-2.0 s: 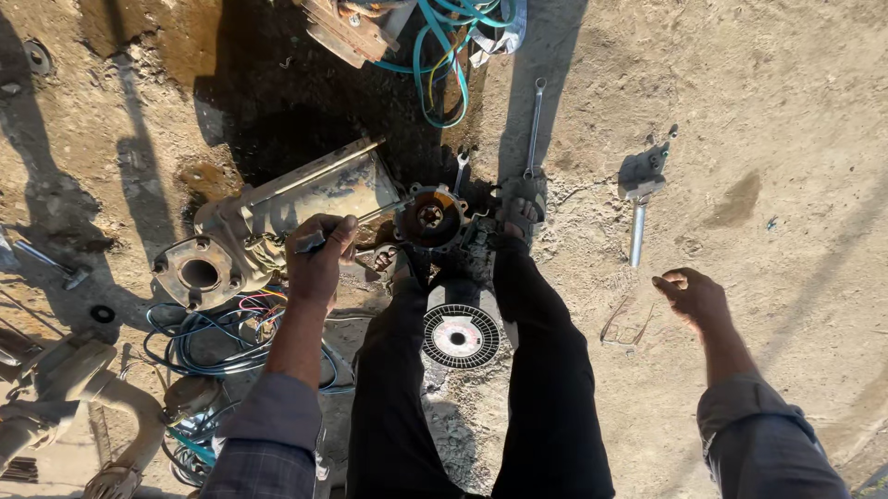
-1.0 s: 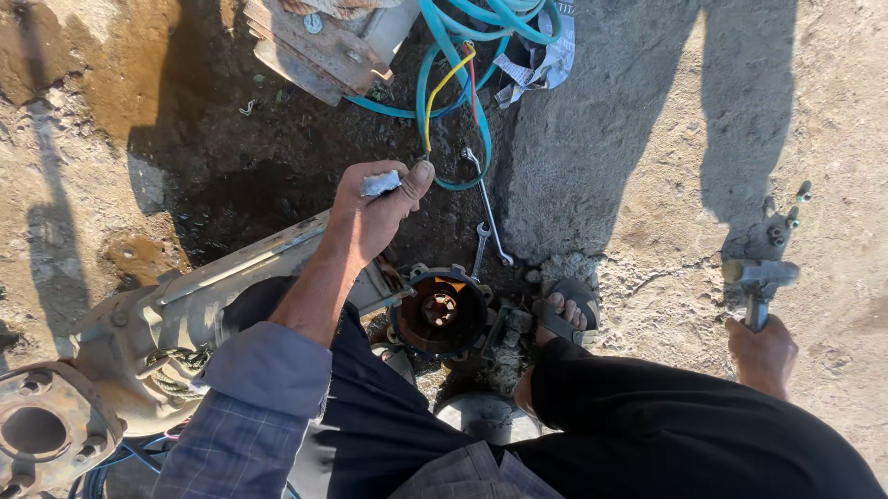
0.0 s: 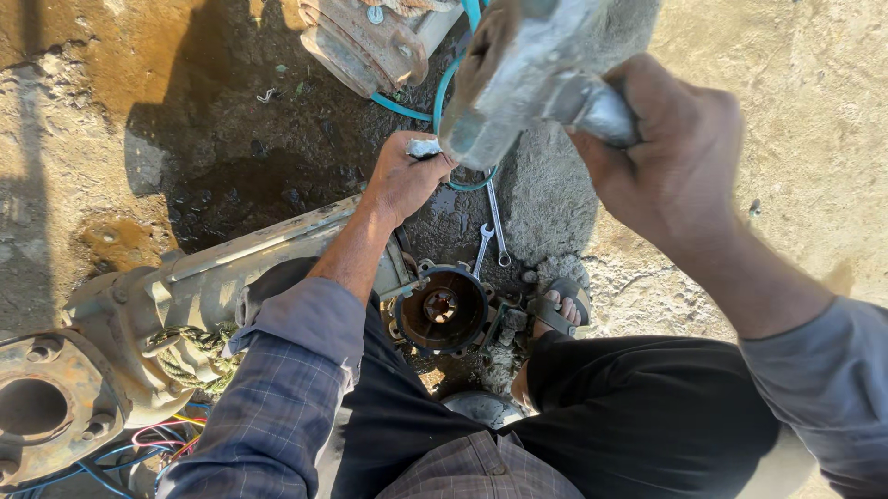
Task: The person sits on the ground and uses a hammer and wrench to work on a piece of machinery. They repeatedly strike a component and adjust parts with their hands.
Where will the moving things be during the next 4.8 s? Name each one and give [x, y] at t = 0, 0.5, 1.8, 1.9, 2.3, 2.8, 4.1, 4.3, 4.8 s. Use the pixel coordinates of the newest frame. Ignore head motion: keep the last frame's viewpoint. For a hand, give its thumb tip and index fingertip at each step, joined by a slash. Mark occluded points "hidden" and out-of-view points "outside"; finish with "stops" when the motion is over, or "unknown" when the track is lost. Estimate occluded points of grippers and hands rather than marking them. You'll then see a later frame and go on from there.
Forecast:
metal-handled sledge hammer: [548, 86] [499, 81] [516, 116] [548, 64] [536, 140] [519, 174] [716, 82] [533, 144] [516, 130]
flat steel chisel bar: [425, 151] [423, 150] [439, 183] [424, 166] [434, 189] [433, 197] [433, 174] [423, 169] [413, 168]
left hand: [462, 154]/[453, 173] [466, 144]/[458, 161] [465, 175]/[450, 203] [456, 168]/[441, 197] [466, 177]/[451, 204] [466, 188]/[469, 187] [462, 172]/[443, 198] [461, 166]/[449, 188] [451, 165]/[438, 188]
right hand: [572, 108]/[604, 107] [545, 90]/[563, 98] [565, 130]/[560, 121] [565, 102]/[585, 92] [582, 142]/[586, 146] [560, 170]/[564, 168] [611, 87]/[612, 120] [561, 155]/[569, 152] [554, 142]/[558, 132]

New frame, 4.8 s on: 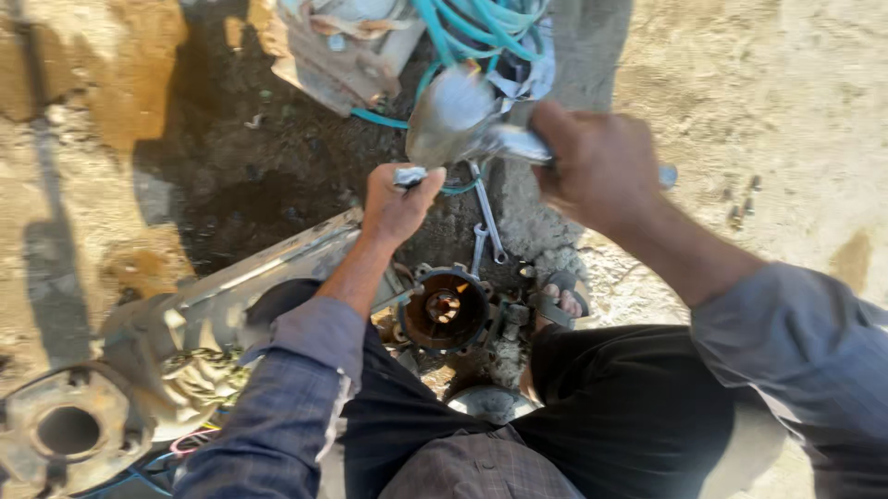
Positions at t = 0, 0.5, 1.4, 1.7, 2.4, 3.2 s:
metal-handled sledge hammer: [499, 139] [479, 99] [450, 102] [473, 84] [548, 22] [464, 134]
flat steel chisel bar: [408, 179] [400, 167] [388, 163] [393, 159] [398, 172] [433, 190]
left hand: [445, 173]/[435, 197] [433, 162]/[428, 182] [426, 160]/[422, 178] [430, 155]/[426, 173] [433, 170]/[429, 190] [449, 175]/[441, 171]
right hand: [540, 145]/[544, 136] [517, 117]/[528, 113] [506, 118]/[499, 97] unknown

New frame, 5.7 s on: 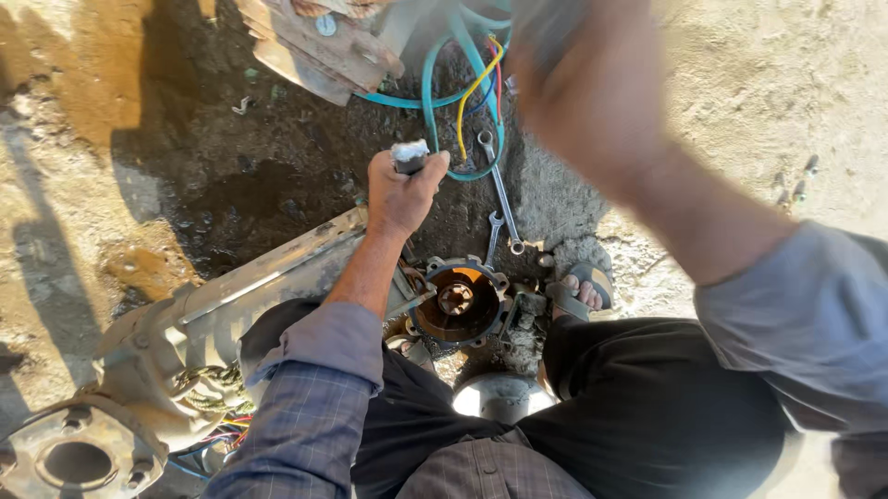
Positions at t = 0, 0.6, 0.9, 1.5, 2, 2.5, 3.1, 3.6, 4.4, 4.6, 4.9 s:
metal-handled sledge hammer: [541, 35] [464, 120] [528, 39] [559, 144] stops
flat steel chisel bar: [409, 158] [414, 176] [376, 135] [468, 176] [467, 183] [462, 180] [475, 179] [486, 158] [482, 145] [473, 149] [437, 155]
left hand: [440, 152]/[437, 166] [438, 152]/[433, 162] [429, 130]/[415, 158] [497, 169]/[468, 192] [498, 184]/[478, 205] [493, 175]/[468, 201] [502, 182]/[483, 189] [504, 164]/[491, 168] [506, 155]/[493, 152] [497, 154]/[486, 154] [475, 151]/[455, 178]
right hand: [512, 63]/[514, 69] [482, 104]/[483, 92] [558, 77]/[562, 37] [388, 194]/[392, 187] [384, 223]/[386, 216] [404, 228]/[399, 226] [403, 235]/[396, 217] [409, 243]/[405, 227] [394, 215]/[392, 191] [409, 243]/[395, 225] [405, 215]/[409, 209]

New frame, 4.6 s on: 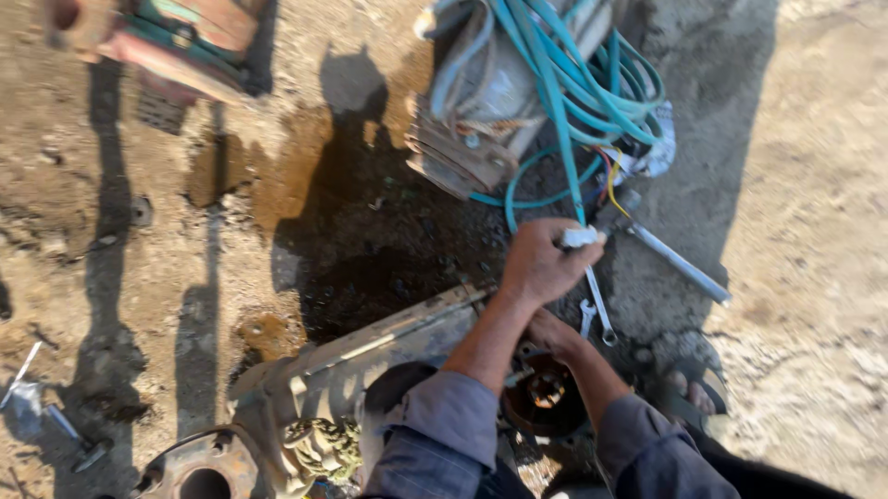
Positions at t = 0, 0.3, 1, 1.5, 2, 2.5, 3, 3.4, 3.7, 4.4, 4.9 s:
flat steel chisel bar: [579, 240] [549, 242] [549, 244] [547, 246] [550, 247] [551, 248] [553, 242] [545, 243] [560, 246] [570, 253] [558, 245]
small dark metal bushing: hidden hidden hidden hidden hidden hidden [620, 295] [828, 308] outside stops
left hand: [603, 243]/[590, 245] [583, 240]/[563, 263] [582, 241]/[558, 266] [580, 245]/[560, 268] [584, 246]/[562, 270] [584, 248]/[562, 271] [588, 240]/[564, 264] [583, 243]/[552, 268] [597, 246]/[569, 268] [599, 251]/[573, 273] [591, 243]/[566, 266]
right hand: [503, 331]/[489, 313] [499, 305]/[501, 302] [495, 308]/[495, 306] [498, 305]/[498, 308] [494, 307]/[493, 304] [516, 304]/[520, 310] [601, 300]/[620, 291] [799, 298]/[824, 300] [809, 282]/[826, 293] [475, 310]/[476, 298] [481, 304]/[483, 296]

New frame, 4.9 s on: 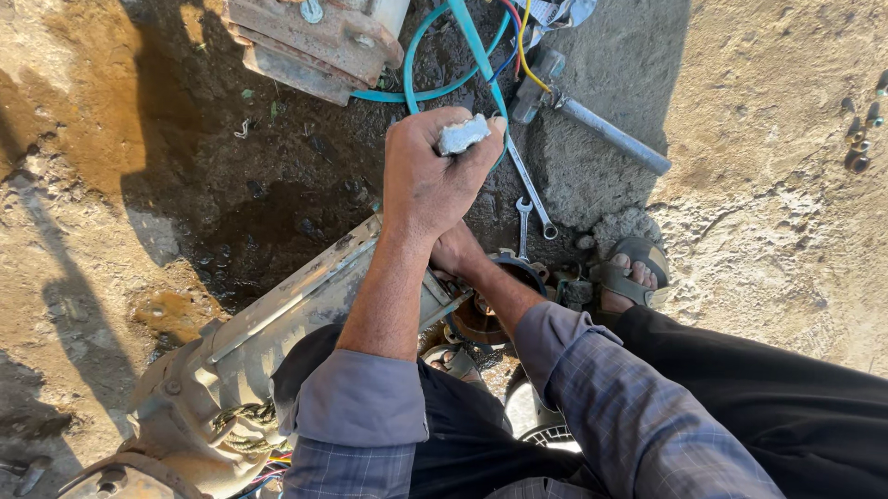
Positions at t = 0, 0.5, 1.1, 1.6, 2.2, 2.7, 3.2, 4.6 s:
flat steel chisel bar: [462, 136] [467, 136] [479, 135] [456, 140] [448, 152] [468, 143] [481, 156] [451, 150]
round rusty metal disc with hub: hidden hidden hidden [615, 153] [744, 160] [867, 167] stops
left hand: [501, 124]/[477, 161] [504, 127]/[481, 158] [510, 129]/[493, 154] [498, 131]/[469, 166] [496, 142]/[455, 179] [506, 128]/[478, 164] [518, 134]/[483, 175] [500, 137]/[471, 172]
right hand: [399, 222]/[403, 211] [397, 222]/[404, 206] [423, 203]/[429, 191] [645, 108]/[608, 124] [874, 134]/outside [423, 219]/[425, 193] [412, 219]/[413, 198] [522, 192]/[528, 191]

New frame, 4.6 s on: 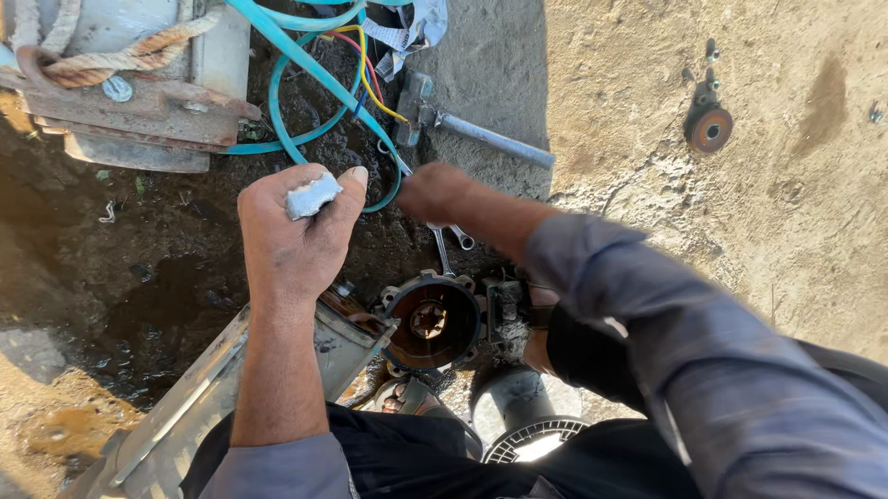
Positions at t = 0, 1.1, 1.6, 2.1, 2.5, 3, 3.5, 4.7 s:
metal-handled sledge hammer: [461, 126] [461, 126] [461, 126] [461, 126] [461, 126] [461, 126] [461, 126] [425, 96]
flat steel chisel bar: [314, 197] [437, 180] [502, 158] [633, 127] [591, 174] [582, 159] [566, 159] [158, 464]
left hand: [360, 174]/[343, 213] [531, 209]/[525, 200] [533, 243]/[544, 218] [126, 351]/[107, 367] [222, 318]/[196, 319] [266, 343]/[253, 338] [381, 355]/[347, 355] [106, 449]/[189, 422]
right hand: [429, 208]/[434, 206] [538, 54]/[540, 79] [502, 149]/[498, 130] [601, 112]/[606, 80] [538, 160]/[545, 121] [549, 156]/[571, 110] [559, 135]/[564, 129] [455, 119]/[464, 105]

